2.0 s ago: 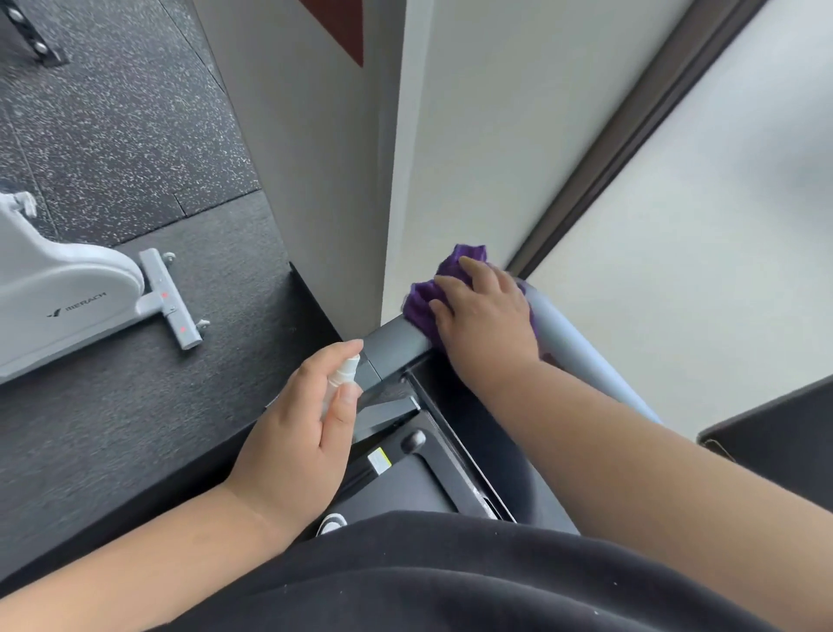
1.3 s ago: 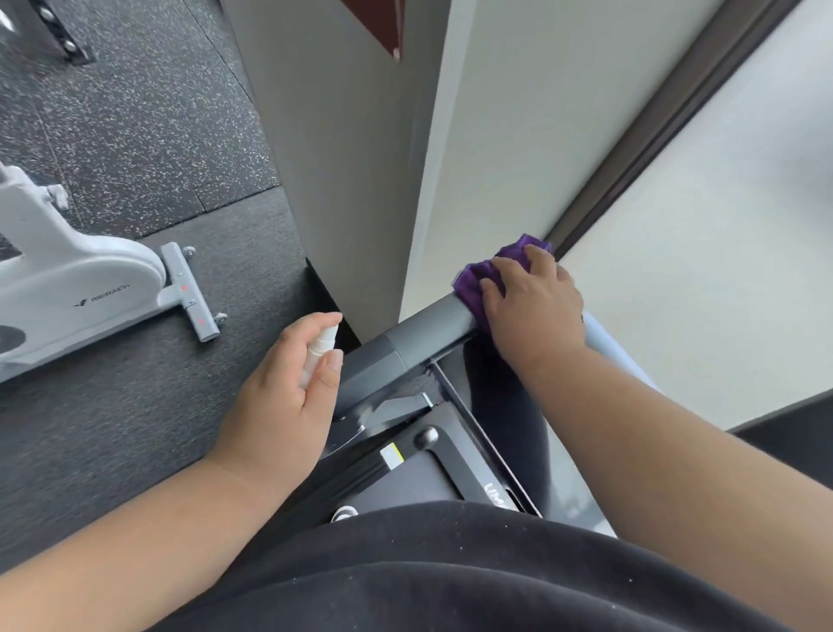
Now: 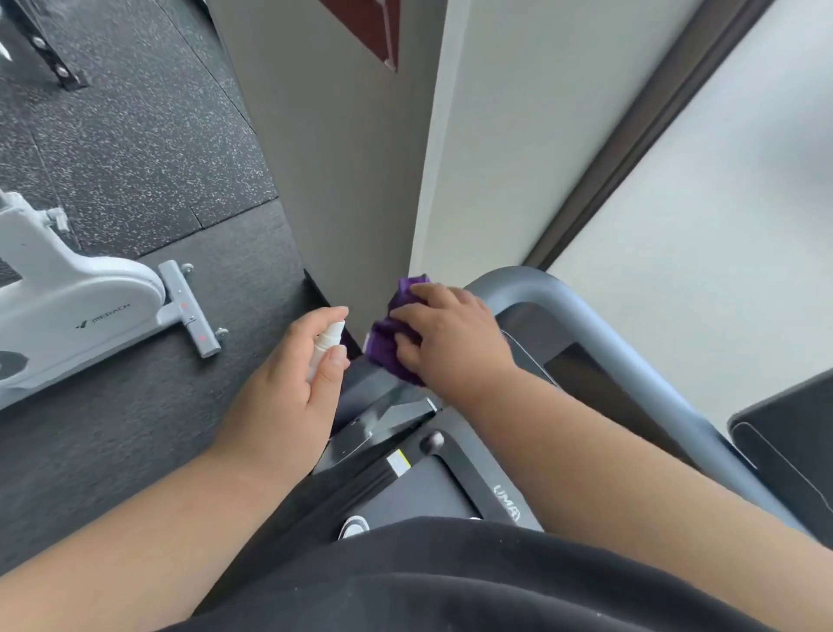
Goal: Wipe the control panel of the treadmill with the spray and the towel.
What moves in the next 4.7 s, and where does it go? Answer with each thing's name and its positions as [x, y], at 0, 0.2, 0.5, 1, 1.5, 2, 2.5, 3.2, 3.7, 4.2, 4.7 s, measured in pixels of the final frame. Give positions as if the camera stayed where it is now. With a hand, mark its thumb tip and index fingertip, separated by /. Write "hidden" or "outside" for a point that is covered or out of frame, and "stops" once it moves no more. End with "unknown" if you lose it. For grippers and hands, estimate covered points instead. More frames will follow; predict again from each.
small white spray bottle: [325, 348] [347, 352] [327, 355] [361, 378] [486, 437] [649, 544] outside outside [687, 506] [663, 448] outside
purple towel: [397, 331] [515, 277] [455, 295] [477, 286] [593, 354] [738, 593] outside outside [689, 454] [663, 407] outside
left hand: [335, 354]/[344, 316] [355, 359]/[366, 322] [337, 363]/[342, 323] [371, 387]/[389, 353] [494, 460]/[538, 427] [658, 574]/[705, 538] outside outside [692, 521]/[741, 487] [669, 479]/[721, 436] outside
right hand: [406, 338]/[399, 320] [519, 274]/[511, 261] [455, 311]/[444, 295] [477, 294]/[476, 277] [602, 355]/[606, 330] [759, 597]/[774, 564] outside outside [636, 477]/[654, 427] [610, 429]/[625, 393] outside

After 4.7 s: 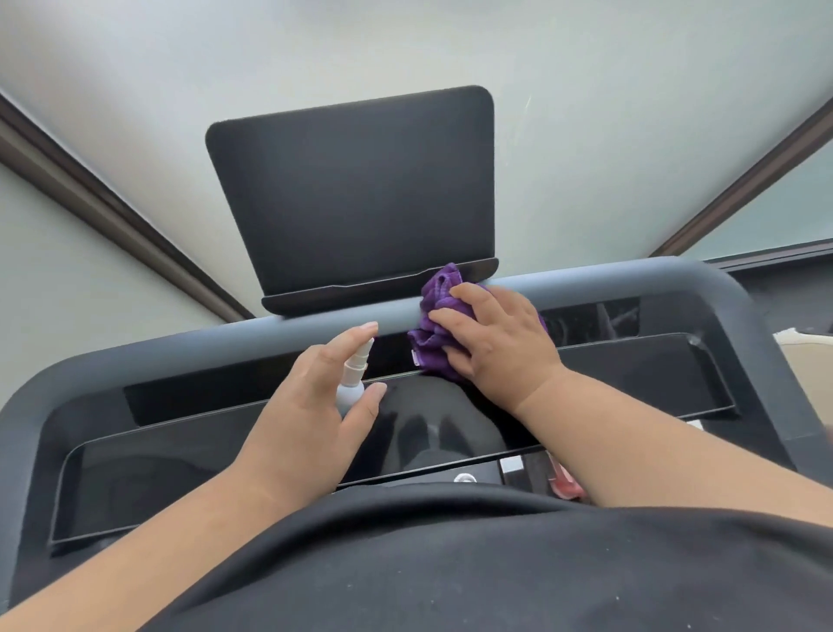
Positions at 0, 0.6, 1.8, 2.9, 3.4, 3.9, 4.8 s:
small white spray bottle: [353, 378] [358, 336] [325, 335] [408, 350] [371, 428] [317, 461] [156, 450]
purple towel: [449, 321] [424, 409] [419, 415] [542, 321] [431, 335] [416, 348] [273, 377]
left hand: [374, 396]/[370, 326] [367, 347]/[362, 294] [329, 339]/[324, 298] [430, 357]/[416, 309] [390, 425]/[375, 382] [338, 456]/[314, 417] [186, 448]/[164, 402]
right hand: [447, 346]/[442, 316] [436, 428]/[413, 410] [428, 434]/[406, 416] [546, 335]/[541, 289] [432, 366]/[411, 331] [420, 372]/[398, 345] [278, 392]/[258, 370]

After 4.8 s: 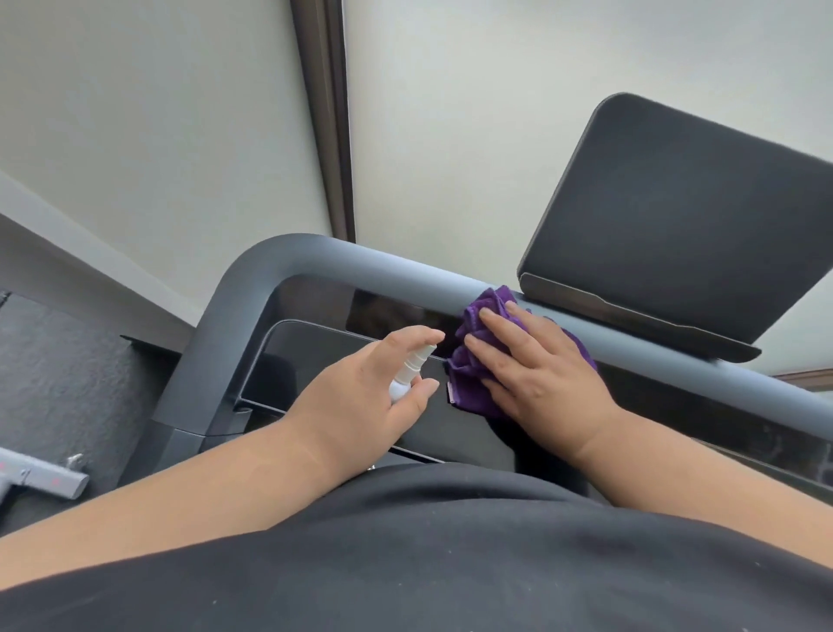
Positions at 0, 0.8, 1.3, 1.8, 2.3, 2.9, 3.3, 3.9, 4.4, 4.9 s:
small white spray bottle: [406, 374] [405, 356] [424, 364] [621, 428] [744, 481] [816, 503] outside [746, 463] outside outside
purple towel: [492, 349] [477, 322] [430, 296] [592, 355] [738, 410] outside outside [791, 433] outside outside
left hand: [429, 385]/[438, 335] [426, 371]/[439, 320] [443, 378]/[455, 326] [640, 449]/[658, 400] [755, 504]/[786, 458] [815, 522]/outside outside [752, 495]/[795, 459] outside outside
right hand: [491, 366]/[477, 335] [473, 341]/[471, 302] [411, 350]/[394, 292] [572, 411]/[573, 354] [728, 431]/[734, 393] outside [831, 449]/outside [795, 433]/[811, 406] outside outside

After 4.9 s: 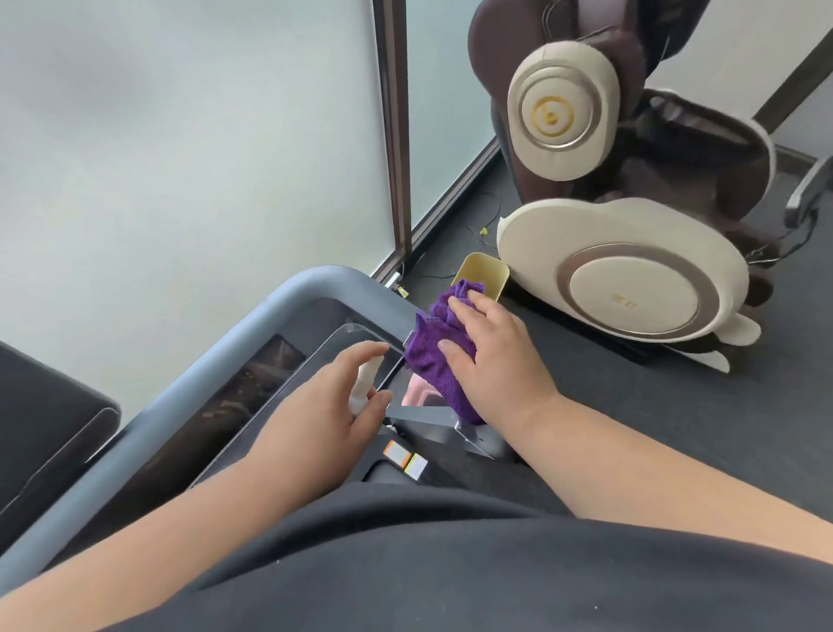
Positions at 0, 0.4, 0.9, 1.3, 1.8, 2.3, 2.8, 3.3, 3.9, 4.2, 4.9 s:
small white spray bottle: [364, 384] [352, 365] [305, 381] [264, 395] [250, 423] [231, 414] [217, 430] [223, 429] [280, 374] [319, 368] [392, 322]
purple towel: [442, 348] [446, 356] [340, 297] [379, 322] [336, 302] [304, 294] [219, 356] [294, 298] [405, 340] [392, 335] [402, 430]
left hand: [386, 398]/[382, 349] [375, 376]/[367, 331] [330, 387]/[317, 343] [290, 395]/[277, 351] [277, 424]/[260, 377] [259, 416]/[237, 373] [247, 427]/[220, 382] [253, 428]/[233, 381] [306, 376]/[283, 334] [341, 371]/[325, 329] [404, 332]/[403, 290]
right hand: [441, 341]/[454, 300] [439, 374]/[446, 323] [339, 310]/[343, 259] [377, 339]/[379, 287] [335, 311]/[330, 265] [296, 287]/[285, 256] [237, 382]/[204, 348] [292, 306]/[280, 271] [399, 341]/[396, 302] [387, 339]/[381, 303] [404, 449]/[381, 435]

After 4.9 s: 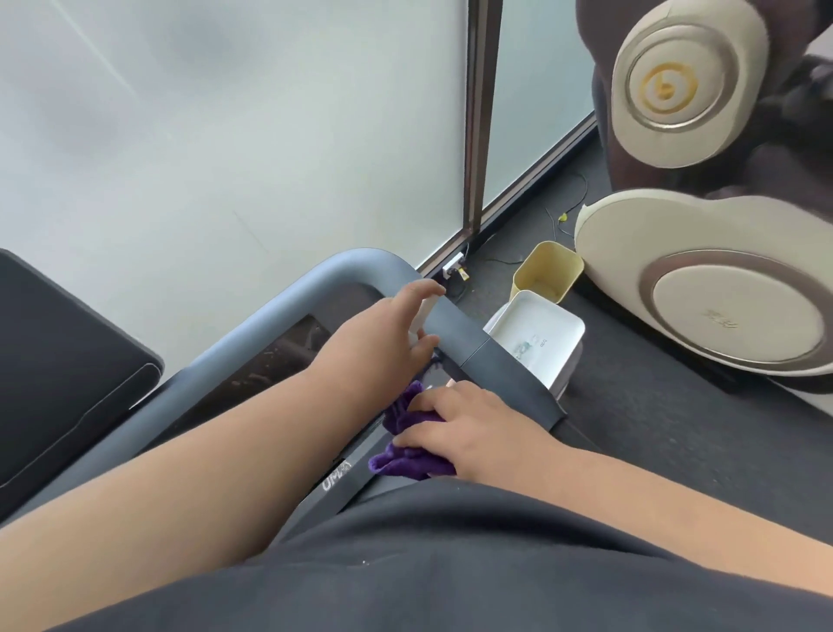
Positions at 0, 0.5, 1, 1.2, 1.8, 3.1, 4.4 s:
small white spray bottle: [420, 322] [440, 334] [360, 301] [345, 277] [316, 287] [320, 332] [322, 453]
purple towel: [413, 440] [438, 433] [423, 433] [404, 414] [376, 431] [446, 405] [360, 280]
left hand: [432, 334]/[437, 289] [448, 337]/[455, 306] [370, 308]/[365, 270] [347, 289]/[345, 254] [322, 296]/[316, 260] [331, 346]/[321, 306] [344, 450]/[334, 403]
right hand: [408, 464]/[392, 439] [437, 470]/[417, 426] [425, 470]/[411, 420] [393, 440]/[389, 392] [361, 458]/[357, 406] [430, 404]/[439, 349] [358, 291]/[348, 251]

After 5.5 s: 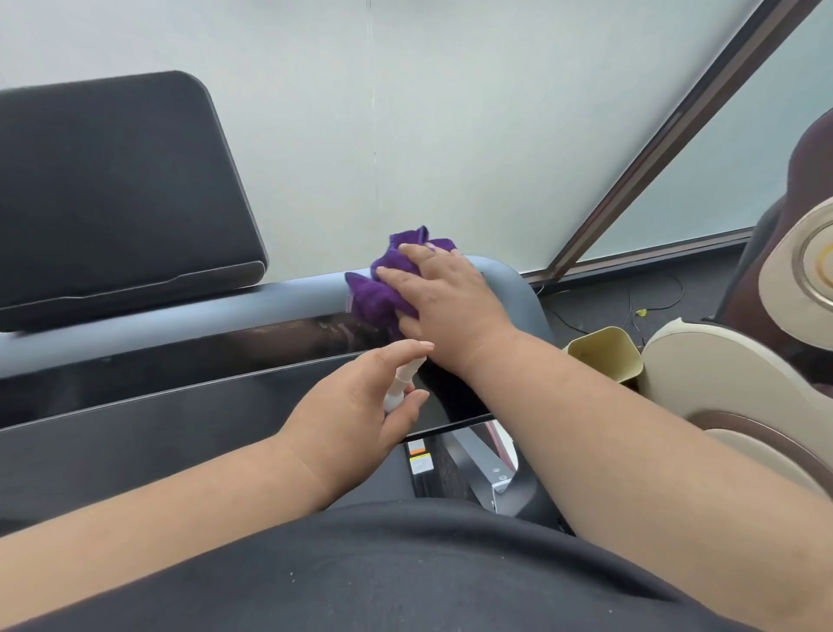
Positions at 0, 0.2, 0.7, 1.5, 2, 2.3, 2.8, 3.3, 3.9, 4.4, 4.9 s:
small white spray bottle: [401, 383] [407, 380] [431, 400] [426, 420] [494, 451] [468, 473] [381, 452] [366, 481] outside outside hidden
purple towel: [394, 281] [470, 281] [467, 286] [488, 312] [545, 432] [566, 518] [513, 356] [559, 499] outside outside hidden
left hand: [418, 397]/[423, 343] [424, 393]/[429, 342] [447, 412]/[458, 363] [440, 436]/[453, 384] [513, 478]/[537, 429] [474, 498]/[514, 456] [390, 479]/[425, 433] [365, 515]/[416, 441] outside unknown
right hand: [401, 312]/[383, 266] [473, 286]/[471, 245] [457, 301]/[461, 260] [487, 318]/[511, 269] [528, 443]/[568, 392] [553, 539]/[609, 492] [494, 371]/[539, 325] [551, 526]/[597, 483] outside outside unknown

